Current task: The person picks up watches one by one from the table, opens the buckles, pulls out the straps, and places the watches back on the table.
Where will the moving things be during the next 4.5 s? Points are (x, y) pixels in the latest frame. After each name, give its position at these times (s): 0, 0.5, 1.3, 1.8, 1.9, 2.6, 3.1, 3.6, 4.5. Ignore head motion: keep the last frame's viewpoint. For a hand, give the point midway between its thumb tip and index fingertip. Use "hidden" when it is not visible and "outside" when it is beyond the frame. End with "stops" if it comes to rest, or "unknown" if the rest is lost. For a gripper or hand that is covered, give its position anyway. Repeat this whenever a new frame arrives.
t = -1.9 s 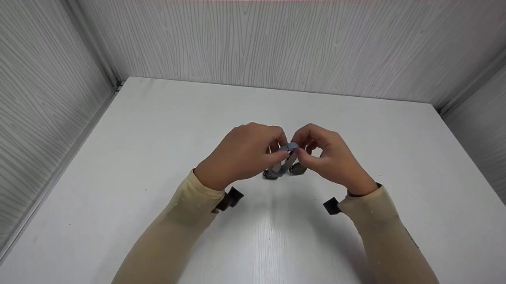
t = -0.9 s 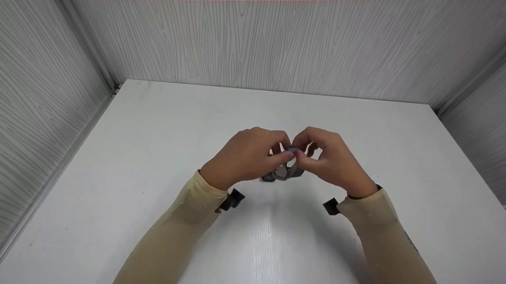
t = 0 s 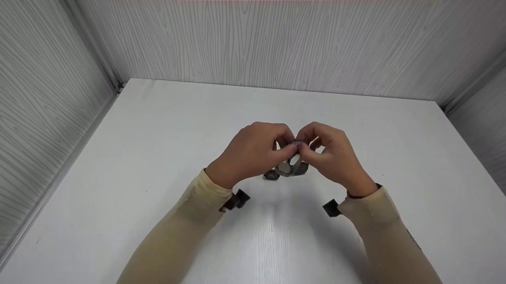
right hand: (297, 141) (298, 136) (295, 134) (294, 141) (294, 143) (291, 139) (300, 131) (295, 133) (291, 138)

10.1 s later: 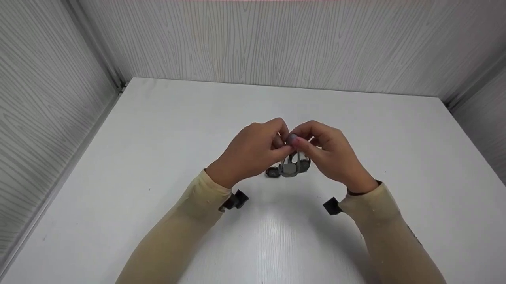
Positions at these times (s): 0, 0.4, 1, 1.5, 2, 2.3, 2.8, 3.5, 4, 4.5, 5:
right hand: (287, 137) (289, 136) (290, 138) (288, 137) (288, 137) (289, 136) (290, 135) (295, 131) (297, 129) (296, 132) (294, 133)

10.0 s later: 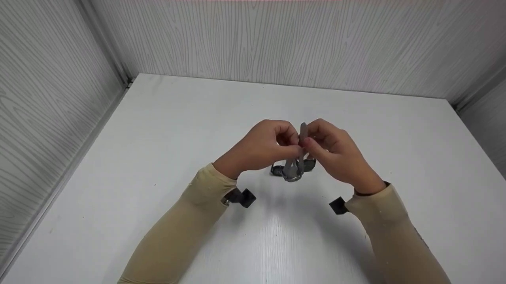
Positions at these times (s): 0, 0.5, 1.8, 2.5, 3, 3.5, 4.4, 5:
gray-blue smartwatch: (294, 165) (306, 166) (298, 161) (298, 160) (298, 160) (296, 160) (299, 151) (297, 149)
left hand: (294, 146) (301, 145) (294, 129) (299, 135) (296, 142) (292, 139) (300, 131) (300, 130)
right hand: (298, 139) (304, 132) (304, 129) (305, 126) (302, 127) stops

